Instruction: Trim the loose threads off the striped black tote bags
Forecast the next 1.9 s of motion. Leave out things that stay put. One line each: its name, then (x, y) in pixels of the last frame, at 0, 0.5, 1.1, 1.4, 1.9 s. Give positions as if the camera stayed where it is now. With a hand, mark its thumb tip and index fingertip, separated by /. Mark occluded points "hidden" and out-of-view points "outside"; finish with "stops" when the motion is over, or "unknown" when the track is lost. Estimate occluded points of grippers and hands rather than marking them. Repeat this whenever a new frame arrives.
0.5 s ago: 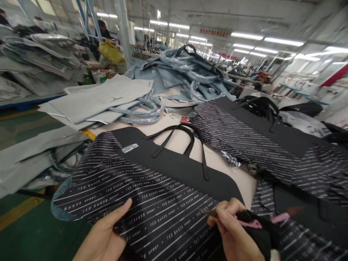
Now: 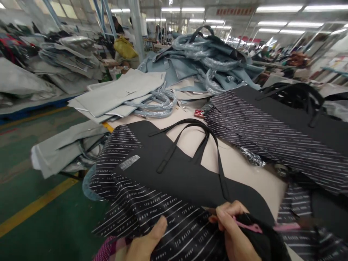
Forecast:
pink thread snips with black wrapping: (253, 228) (256, 227) (247, 236) (244, 240) (241, 241)
right hand: (219, 203)/(222, 222) (224, 204)/(227, 226) (214, 206)/(218, 225) (210, 209)/(213, 227) (207, 208)/(211, 228)

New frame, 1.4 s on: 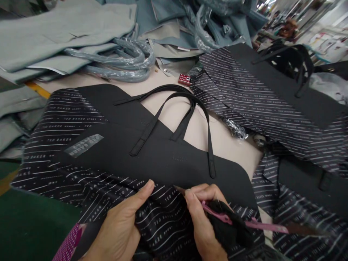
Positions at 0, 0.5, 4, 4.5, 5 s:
pink thread snips with black wrapping: (226, 219) (222, 222) hidden (258, 219) (248, 212)
striped black tote bag with label: (160, 181) (160, 185) (289, 92) stops
striped black tote bag: (76, 116) (76, 116) (186, 181) (182, 205) (180, 195)
left hand: (154, 180)/(155, 177) (154, 182)/(159, 184) (173, 145)/(164, 134) (79, 215)/(75, 217) (117, 211)/(124, 192)

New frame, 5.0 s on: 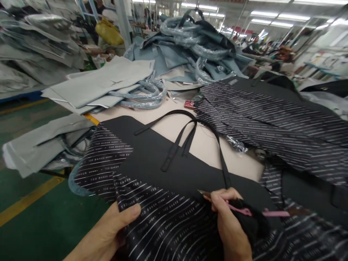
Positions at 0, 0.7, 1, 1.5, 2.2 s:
pink thread snips with black wrapping: (244, 212) (248, 227) (248, 230) (245, 226) (252, 225)
striped black tote bag: (188, 199) (193, 188) (194, 188) (193, 188) (191, 189)
left hand: (141, 202)/(143, 194) (173, 188)/(178, 188) (173, 189)/(178, 187) (173, 189)/(179, 189) (176, 190)/(178, 188)
right hand: (213, 190)/(217, 206) (216, 198)/(218, 213) (216, 200)/(217, 213) (215, 198)/(216, 211) (219, 199)/(221, 214)

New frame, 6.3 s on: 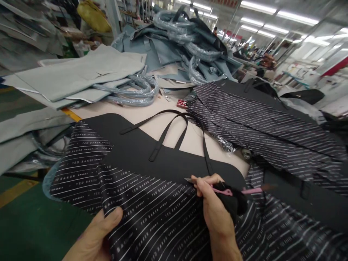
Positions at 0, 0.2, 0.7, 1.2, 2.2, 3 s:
pink thread snips with black wrapping: (227, 192) (226, 191) (222, 218) (220, 224) (227, 224) (219, 226)
striped black tote bag: (171, 188) (178, 183) (173, 192) (169, 194) stops
left hand: (133, 200)/(131, 191) (153, 182)/(150, 175) (161, 194)/(156, 183) (165, 194)/(164, 189) stops
right hand: (199, 178)/(202, 190) (199, 177)/(202, 190) (194, 194)/(195, 209) (191, 199)/(194, 216) (199, 200)/(201, 217) (192, 200)/(193, 216)

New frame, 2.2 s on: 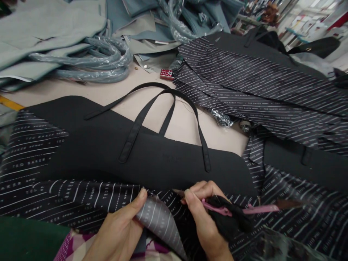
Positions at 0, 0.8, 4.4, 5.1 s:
pink thread snips with black wrapping: (224, 212) (215, 214) (247, 192) (222, 191)
striped black tote bag: (155, 185) (157, 184) (259, 81) (259, 81)
striped black tote bag: (46, 134) (46, 134) (161, 171) (159, 176)
left hand: (151, 189)/(152, 180) (152, 187)/(155, 180) (123, 213)/(141, 212) (152, 179)/(149, 172)
right hand: (190, 188)/(193, 206) (181, 189)/(184, 206) (207, 169)/(209, 187) (189, 172)/(191, 187)

